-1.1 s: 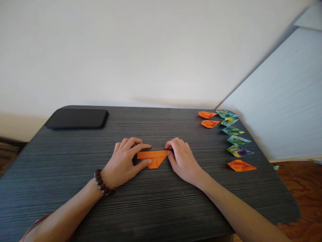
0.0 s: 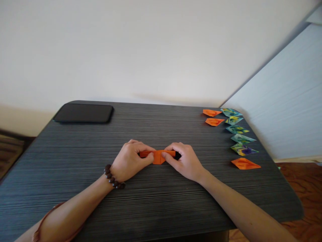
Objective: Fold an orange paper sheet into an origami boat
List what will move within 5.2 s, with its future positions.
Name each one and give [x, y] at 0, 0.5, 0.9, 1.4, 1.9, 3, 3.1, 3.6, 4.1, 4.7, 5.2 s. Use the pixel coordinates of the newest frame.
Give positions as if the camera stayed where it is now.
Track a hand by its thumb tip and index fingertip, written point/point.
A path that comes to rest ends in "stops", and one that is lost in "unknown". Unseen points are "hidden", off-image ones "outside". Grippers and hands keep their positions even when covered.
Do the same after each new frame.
folded orange paper: [158, 157] [162, 157] [159, 157] [158, 159] [159, 153] [160, 144] stops
left hand: [151, 154]/[156, 153] [141, 155]/[155, 153] [154, 153]/[156, 152] [149, 153]/[154, 153] [151, 149]/[153, 147] [144, 149]/[152, 147] [144, 148]/[151, 146] [151, 149]/[151, 147] [150, 146]/[150, 145] [150, 145]/[149, 142] [152, 147]/[151, 144]
right hand: [164, 154]/[164, 156] [170, 154]/[170, 157] [166, 154]/[164, 156] [175, 156]/[163, 153] [170, 151]/[165, 149] [171, 150]/[173, 150] [172, 150]/[172, 149] [168, 148]/[167, 149] [169, 145]/[166, 143] [171, 145]/[165, 141] [158, 148]/[159, 137]

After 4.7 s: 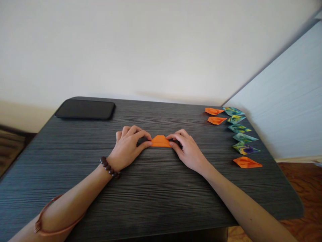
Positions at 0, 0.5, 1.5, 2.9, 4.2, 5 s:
folded orange paper: [160, 142] [162, 142] [161, 142] [158, 145] [151, 144] [159, 144]
left hand: [152, 142]/[150, 139] [154, 144]/[153, 141] [153, 144]/[152, 141] [151, 144]/[156, 143] [148, 142]/[148, 142] [154, 144]/[156, 144]
right hand: [172, 142]/[167, 138] [159, 145]/[161, 134] [179, 143]/[173, 132] [168, 146]/[164, 146] [177, 144]/[169, 139] [168, 145]/[168, 148]

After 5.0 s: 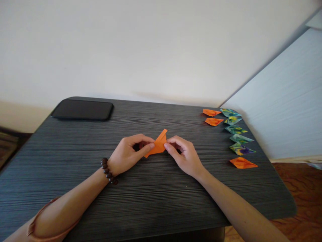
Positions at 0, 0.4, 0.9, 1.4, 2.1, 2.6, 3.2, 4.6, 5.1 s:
folded orange paper: [158, 145] [157, 147] [158, 141] [157, 142] [153, 145] [153, 148] [153, 150] [150, 150] [145, 153]
left hand: [153, 146]/[155, 145] [155, 148]/[156, 148] [153, 148]/[153, 137] [151, 145]/[145, 138] [154, 150]/[154, 147] [154, 153]/[162, 148] [152, 153]/[161, 148] [156, 153]/[159, 154] [158, 154]/[158, 154]
right hand: [166, 146]/[166, 149] [165, 147]/[165, 149] [165, 151]/[165, 151] [166, 150]/[167, 148] [168, 149]/[167, 147] [168, 150]/[166, 144] [167, 149]/[164, 150] [161, 155]/[160, 150] [164, 156]/[159, 154]

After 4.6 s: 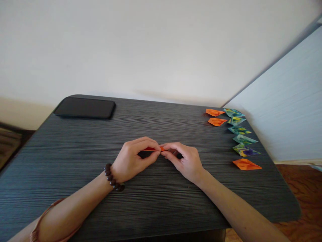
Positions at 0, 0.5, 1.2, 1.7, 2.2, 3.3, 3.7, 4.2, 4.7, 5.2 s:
folded orange paper: [152, 150] [147, 152] [141, 164] [147, 155] [149, 153] [166, 149] [166, 150] [167, 151] [169, 153] [169, 153]
left hand: [158, 153]/[161, 153] [160, 154]/[160, 154] [159, 154]/[159, 162] [161, 157]/[161, 160] [162, 156]/[161, 155] [156, 151]/[151, 149] [154, 150]/[152, 148] [154, 150]/[154, 148] stops
right hand: [164, 155]/[162, 150] [166, 156]/[161, 153] [167, 160]/[161, 159] [164, 160]/[163, 162] [168, 156]/[167, 159] [168, 154]/[167, 150] [167, 155]/[163, 149] [167, 157]/[162, 149] [166, 157]/[163, 152] [166, 157]/[162, 153]

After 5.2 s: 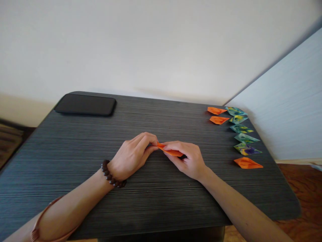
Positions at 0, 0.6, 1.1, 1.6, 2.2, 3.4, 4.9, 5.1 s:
folded orange paper: [170, 151] [168, 148] [168, 147] [167, 147] [168, 148] [168, 149] [161, 135] [161, 136]
left hand: [155, 147]/[156, 146] [154, 146]/[156, 146] [156, 147]/[156, 138] [155, 148]/[155, 146] [156, 147]/[155, 143] [158, 148]/[160, 148] [153, 138]/[148, 141] [153, 139]/[148, 142]
right hand: [168, 155]/[163, 151] [168, 152]/[164, 150] [169, 151]/[165, 148] [169, 151]/[165, 148] [169, 150]/[166, 147] [169, 150]/[166, 147] [179, 139]/[171, 141] [174, 141]/[171, 141]

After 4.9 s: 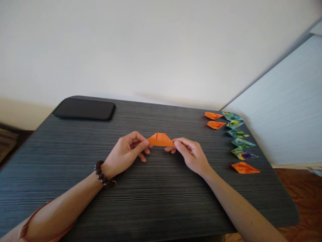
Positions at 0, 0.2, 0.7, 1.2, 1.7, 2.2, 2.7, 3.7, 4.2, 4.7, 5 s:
folded orange paper: [160, 140] [159, 141] [158, 141] [155, 142] [156, 148] [161, 152] [159, 154] [158, 158] [159, 153] stops
left hand: [151, 143]/[147, 146] [152, 144]/[147, 147] [151, 141]/[146, 146] [153, 145]/[155, 136] [157, 149]/[159, 140] [159, 152]/[160, 140] [154, 153]/[147, 161] [153, 156]/[156, 143] [155, 148]/[159, 143] [151, 152]/[159, 144] [153, 152]/[160, 142]
right hand: [177, 144]/[170, 145] [173, 146]/[170, 146] [170, 150]/[168, 152] [166, 154]/[163, 152] [161, 161]/[164, 156] [164, 155]/[166, 156] [165, 153]/[167, 158] [165, 156]/[165, 149] [166, 154]/[160, 147] [169, 153]/[163, 146] [170, 154]/[161, 149]

